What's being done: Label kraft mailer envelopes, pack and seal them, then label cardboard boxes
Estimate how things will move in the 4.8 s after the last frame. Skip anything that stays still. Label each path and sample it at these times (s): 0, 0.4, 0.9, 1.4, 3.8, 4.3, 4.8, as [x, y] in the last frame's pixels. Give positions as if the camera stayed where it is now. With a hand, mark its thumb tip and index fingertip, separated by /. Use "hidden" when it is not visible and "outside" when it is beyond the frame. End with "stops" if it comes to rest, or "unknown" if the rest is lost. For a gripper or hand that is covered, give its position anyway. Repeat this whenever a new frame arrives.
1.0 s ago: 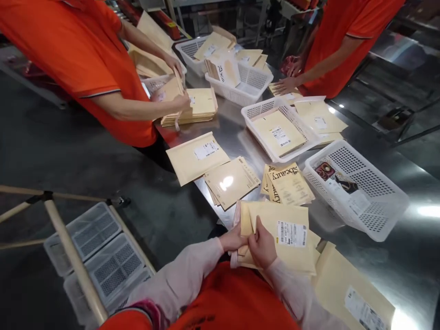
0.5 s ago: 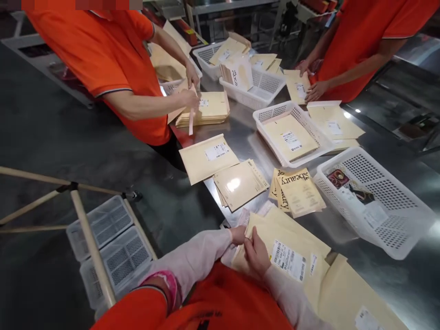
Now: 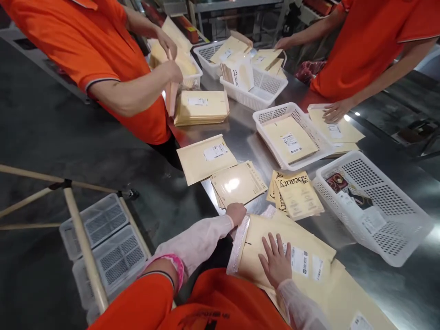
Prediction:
kraft mailer envelope with label: [285, 255] [290, 260] [292, 253] [291, 254] [235, 166] [200, 157] [200, 157]
white adhesive backing strips: hidden [228, 245] hidden hidden [224, 210] hidden hidden
right hand: [260, 253]/[260, 238] [257, 255]/[256, 238] [241, 258]/[241, 252] [244, 258]/[241, 252] [280, 185]/[283, 180] [256, 191]/[265, 183] [279, 192]/[280, 194]

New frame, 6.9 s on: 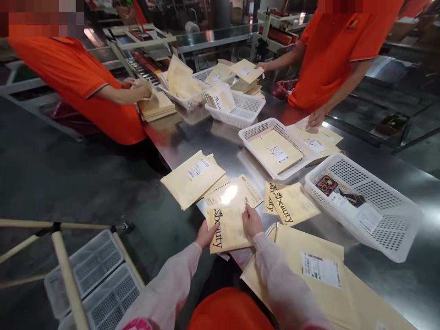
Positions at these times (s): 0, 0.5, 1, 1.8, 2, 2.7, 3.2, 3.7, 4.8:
kraft mailer envelope with label: [309, 270] [313, 272] [311, 269] [303, 272] [301, 272] [288, 275] [280, 275] [277, 272] [278, 264]
yellow Sbeauty sachet: [230, 228] [243, 243] [254, 253] [246, 266] [242, 265] hidden hidden hidden hidden
right hand: [249, 214]/[249, 208] [277, 257]/[282, 245] [283, 261]/[279, 255] [272, 270]/[272, 251] [271, 269]/[270, 251] [255, 265]/[255, 246] [256, 261]/[258, 243] [248, 266]/[247, 251] [261, 211]/[267, 217]

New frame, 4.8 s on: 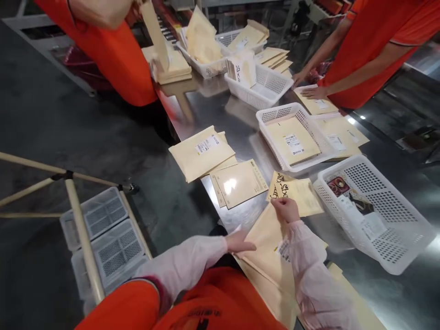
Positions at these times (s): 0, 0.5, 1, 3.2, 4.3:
kraft mailer envelope with label: [275, 252] [219, 149] [210, 146] stops
kraft mailer envelope with label: hidden [268, 257] [268, 257] [294, 277] [284, 269]
yellow Sbeauty sachet: [301, 198] [301, 198] [303, 198] hidden [231, 232]
right hand: [269, 200]/[273, 207] [276, 178]/[277, 179] [275, 192]/[279, 189] [264, 251]/[272, 243] [251, 251]/[257, 240]

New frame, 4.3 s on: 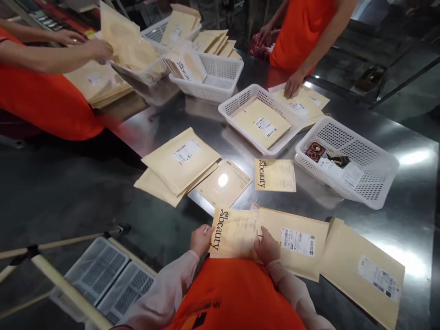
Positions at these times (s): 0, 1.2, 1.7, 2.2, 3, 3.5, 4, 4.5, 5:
kraft mailer envelope with label: [292, 242] [287, 228] [286, 221] [285, 221] [295, 223] [280, 231] [295, 234] [288, 234] [280, 232]
yellow Sbeauty sachet: [235, 233] [238, 225] [234, 218] [234, 218] [252, 222] [257, 219] [269, 221] [271, 232] hidden
glossy tan flat packet: hidden hidden hidden hidden hidden hidden [259, 230] [256, 234] [248, 232]
white adhesive backing strips: hidden [207, 246] [181, 230] [199, 238] [233, 253] [240, 242] [246, 232] [240, 235] [229, 231]
left hand: [213, 227]/[209, 235] [226, 231]/[228, 225] [213, 214]/[215, 215] [214, 212]/[220, 215] [242, 224]/[245, 222] [247, 235]/[247, 239] [257, 231]/[258, 232] [248, 232]/[252, 234] [240, 229]/[242, 231]
right hand: [260, 240]/[262, 227] [265, 224]/[264, 215] [258, 212]/[259, 208] [258, 216]/[258, 210] [261, 221]/[260, 209] [250, 234]/[243, 225] [268, 228]/[273, 215] [274, 231]/[274, 217] [263, 231]/[262, 227]

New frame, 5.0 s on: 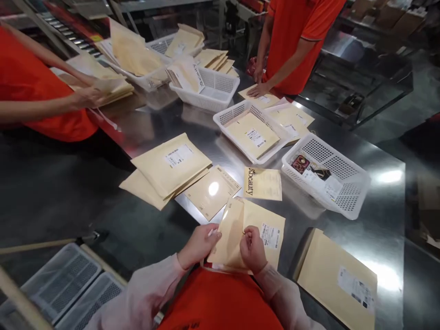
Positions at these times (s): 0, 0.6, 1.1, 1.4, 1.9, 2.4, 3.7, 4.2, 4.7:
kraft mailer envelope with label: [261, 237] [263, 236] [258, 242] [254, 242] [257, 243] [264, 240] [264, 239] [271, 268] [271, 268]
kraft mailer envelope with label: [338, 280] [338, 280] [338, 280] [338, 280] [338, 280] [338, 280] [338, 280] [356, 288] [305, 242]
glossy tan flat packet: [212, 192] [212, 192] [212, 192] [212, 192] [212, 192] [212, 192] [210, 194] [208, 223] [240, 240]
white adhesive backing strips: [212, 234] [208, 268] [215, 262] [191, 212] [196, 213] hidden [200, 237] [206, 263] [203, 264]
left hand: [223, 232]/[225, 234] [218, 234]/[221, 234] [226, 228]/[225, 234] [224, 207]/[226, 210] [224, 204]/[227, 208] unknown
right hand: [245, 236]/[245, 232] [249, 237]/[247, 233] [234, 237]/[232, 229] [240, 236]/[237, 224] [245, 238]/[243, 225] [241, 239]/[238, 228] [278, 216]/[280, 210] [318, 263]/[325, 256] [277, 237]/[274, 227]

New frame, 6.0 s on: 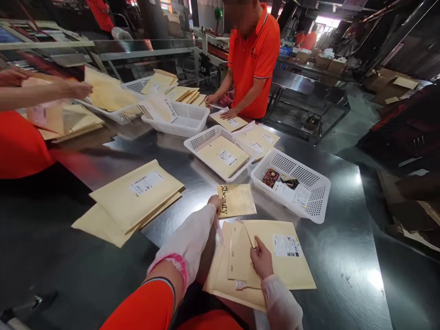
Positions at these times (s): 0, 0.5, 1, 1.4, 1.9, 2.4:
kraft mailer envelope with label: [278, 254] [276, 255] [269, 259] [263, 277] [254, 277] [262, 267]
yellow Sbeauty sachet: [236, 200] [235, 221] [233, 252] hidden hidden hidden
white adhesive backing strips: [218, 229] [217, 255] [216, 297] [205, 281] [193, 264] [182, 249]
right hand: [252, 247]/[253, 235] [250, 248]/[251, 234] [249, 250]/[251, 234] [246, 262]/[249, 245] [239, 264]/[244, 246] [239, 264]/[244, 245]

